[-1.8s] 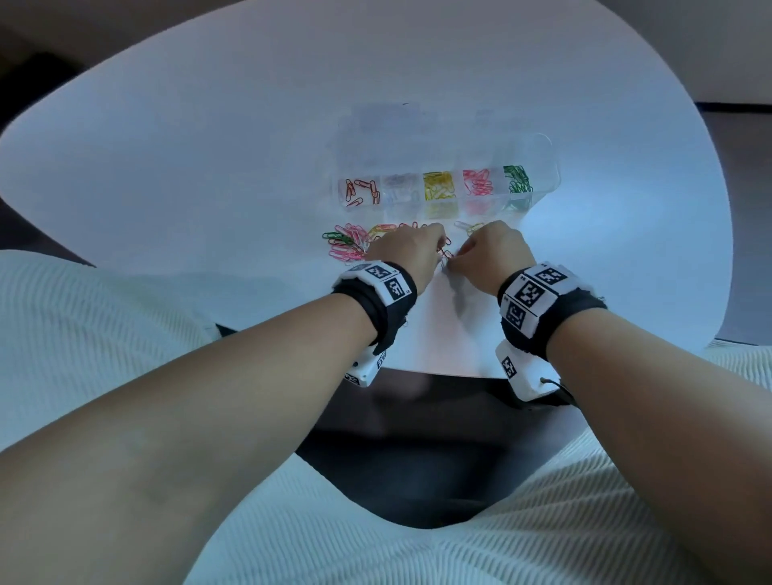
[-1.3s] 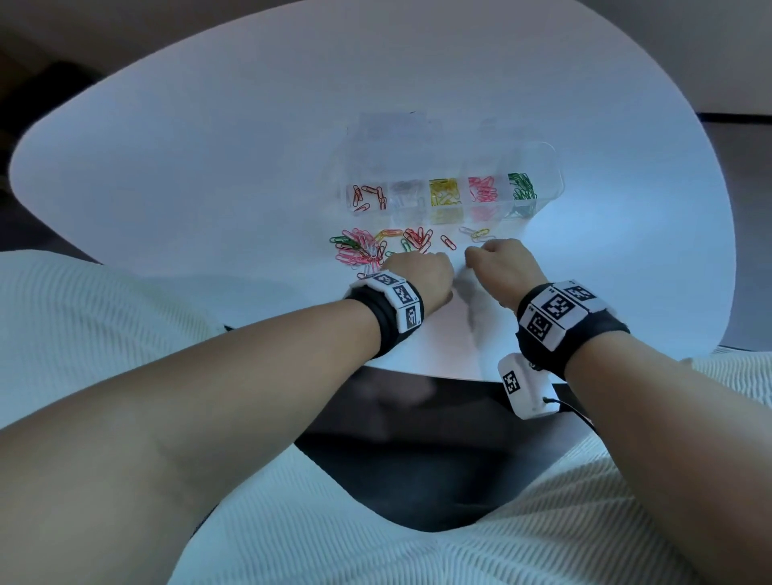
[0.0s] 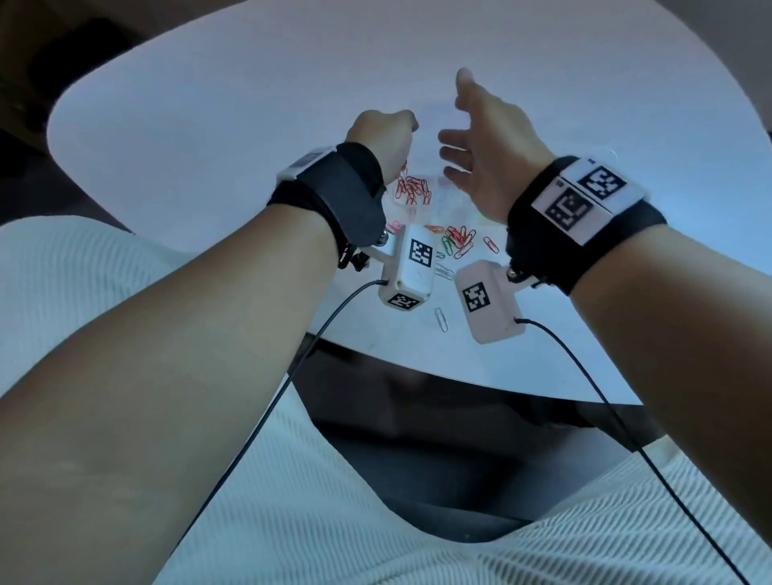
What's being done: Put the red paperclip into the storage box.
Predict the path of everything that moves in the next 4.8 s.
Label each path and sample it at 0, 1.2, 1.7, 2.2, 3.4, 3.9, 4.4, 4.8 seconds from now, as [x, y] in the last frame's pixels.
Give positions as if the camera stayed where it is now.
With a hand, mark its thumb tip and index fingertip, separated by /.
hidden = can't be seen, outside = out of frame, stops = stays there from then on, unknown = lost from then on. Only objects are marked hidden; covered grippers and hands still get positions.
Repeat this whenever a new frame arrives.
left hand: [421, 125]/[413, 142] [458, 311]/[456, 315] [415, 239]/[424, 264] [430, 250]/[430, 250] [438, 231]/[417, 244] [415, 258]/[397, 252] [408, 274]/[400, 265] [420, 241]/[409, 258]
right hand: [461, 73]/[447, 108] [488, 288]/[488, 276] [485, 290]/[488, 286] [506, 285]/[498, 265] [506, 268]/[521, 262] [455, 269]/[458, 271] [464, 285]/[479, 291] [469, 275]/[484, 271]

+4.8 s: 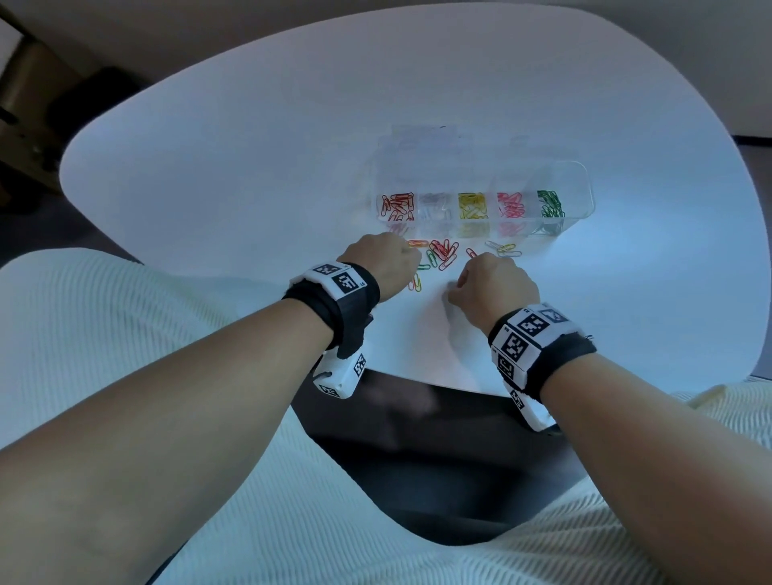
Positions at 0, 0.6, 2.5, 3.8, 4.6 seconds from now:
red paperclip: [472, 253] [472, 253] [472, 253] [476, 268] [472, 277]
left hand: [404, 255]/[393, 272] [416, 211]/[435, 233] [452, 174]/[465, 175] [430, 300]/[467, 271] [433, 300]/[452, 293]
right hand: [454, 285]/[469, 281] [472, 267]/[469, 286] [508, 227]/[496, 235] [479, 274]/[479, 270] [475, 284]/[477, 280]

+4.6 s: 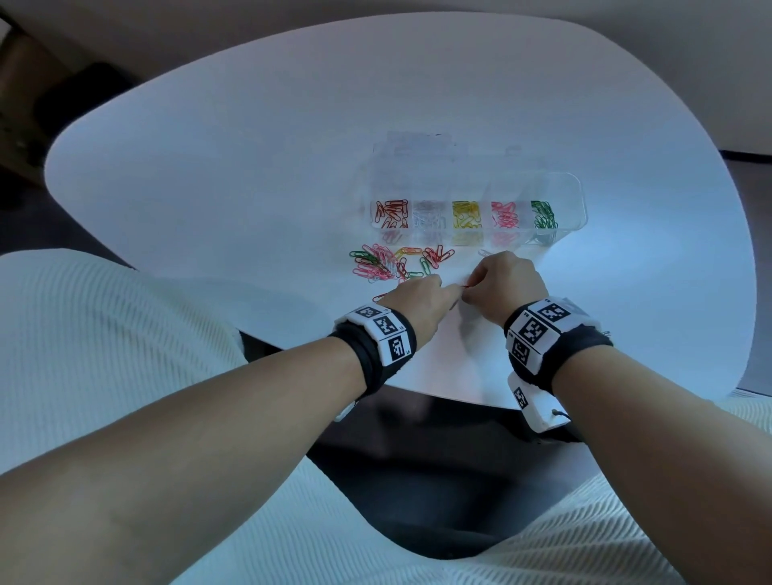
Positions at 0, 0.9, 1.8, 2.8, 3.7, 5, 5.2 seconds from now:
red paperclip: hidden hidden [452, 273] [421, 309] [421, 309] [421, 309] [400, 314]
left hand: [425, 308]/[444, 302] [429, 260]/[428, 263] [425, 262]/[431, 259] [431, 284]/[430, 290] [434, 317]/[442, 304] [381, 195]/[410, 189] [383, 227]/[398, 230]
right hand: [468, 293]/[469, 288] [496, 273]/[493, 266] [455, 278]/[458, 279] [484, 284]/[493, 288] [475, 259]/[473, 263] [441, 217]/[414, 212] [421, 305]/[409, 305]

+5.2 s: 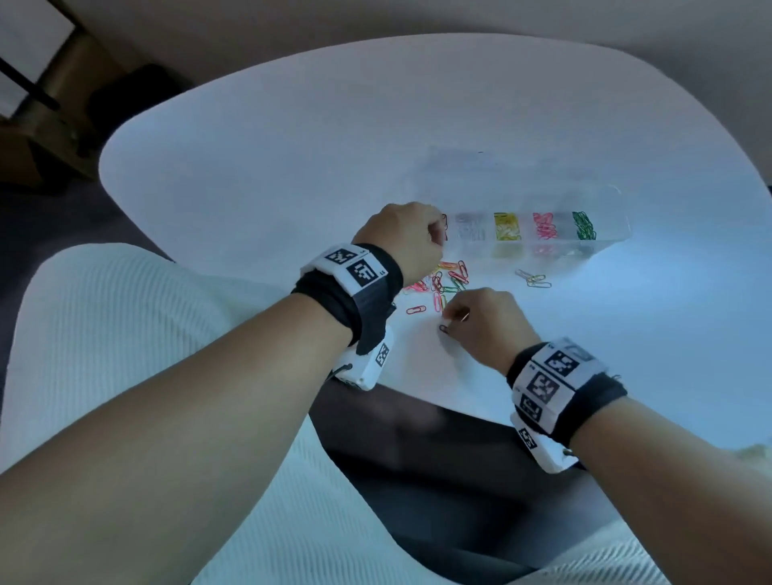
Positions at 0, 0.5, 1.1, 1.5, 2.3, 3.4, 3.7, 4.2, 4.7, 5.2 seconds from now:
red paperclip: hidden hidden hidden hidden [460, 280] [525, 297] [519, 303] hidden hidden hidden
left hand: [428, 241]/[442, 244] [411, 277]/[427, 265] [407, 288]/[414, 279] [417, 285]/[421, 278] [413, 277]/[423, 268] [455, 272]/[463, 268] [452, 283]/[457, 280] [460, 256]/[471, 257] [430, 211]/[428, 210] [461, 236]/[473, 236]
right hand: [457, 321]/[444, 320] [454, 343]/[455, 334] [457, 346]/[475, 344] [471, 300]/[481, 292] [470, 268]/[471, 272] [530, 290]/[536, 299] [525, 297]/[531, 305] [509, 273]/[502, 272] [440, 206]/[431, 184] [510, 264]/[472, 265]

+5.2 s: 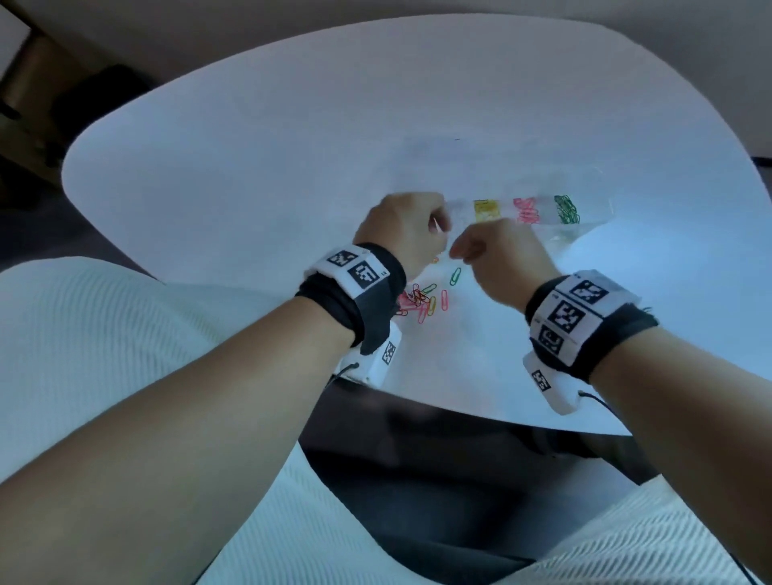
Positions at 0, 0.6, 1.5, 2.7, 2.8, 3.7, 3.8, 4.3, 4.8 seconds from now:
left hand: [435, 229]/[447, 228] [427, 286]/[424, 287] [443, 292]/[442, 285] [378, 265]/[379, 270] [373, 279]/[374, 277] [366, 231]/[352, 256] [372, 217]/[357, 237] [366, 160]/[396, 173] [403, 208]/[424, 207]
right hand: [489, 254]/[449, 258] [470, 308]/[468, 299] [467, 307]/[469, 304] [433, 285]/[428, 289] [417, 284]/[417, 282] [434, 283]/[446, 288] [421, 284]/[434, 286] [389, 267]/[382, 271] [379, 277]/[396, 255]

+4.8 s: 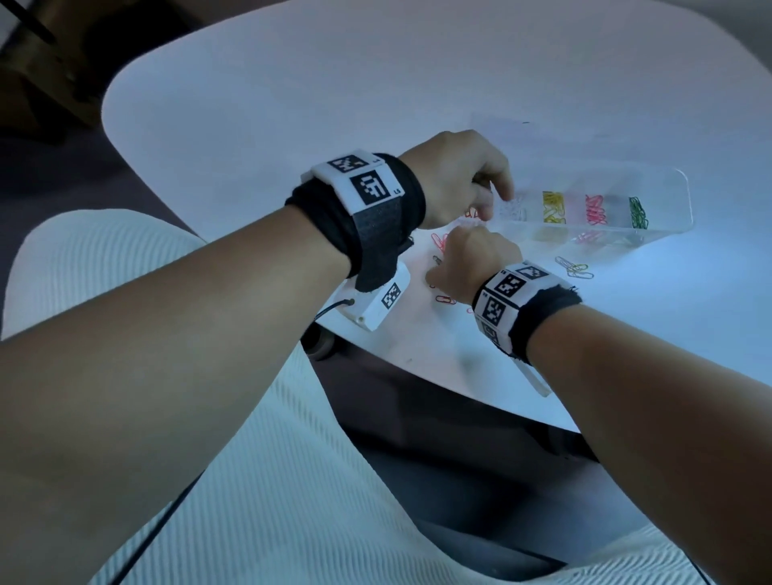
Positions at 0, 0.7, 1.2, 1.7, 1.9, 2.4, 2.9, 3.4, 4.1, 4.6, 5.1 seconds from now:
green paperclip: hidden [635, 239] [602, 254] stops
left hand: [484, 193]/[507, 195] [594, 252]/[601, 241] [658, 210]/[667, 195] [673, 215]/[692, 191] [606, 222]/[635, 220] [557, 274]/[579, 266] [540, 279]/[551, 263] [471, 241]/[475, 249] [460, 267]/[448, 259] [459, 257]/[465, 255] [483, 256]/[490, 250]
right hand: [434, 262]/[453, 241] [667, 243]/[697, 257] [718, 126]/[700, 156] [748, 214]/[727, 207] [653, 259]/[627, 262] [589, 281]/[590, 254] [596, 291]/[587, 276] [560, 290]/[551, 300] [470, 263]/[476, 257] [526, 277]/[515, 282] [531, 305]/[540, 310]

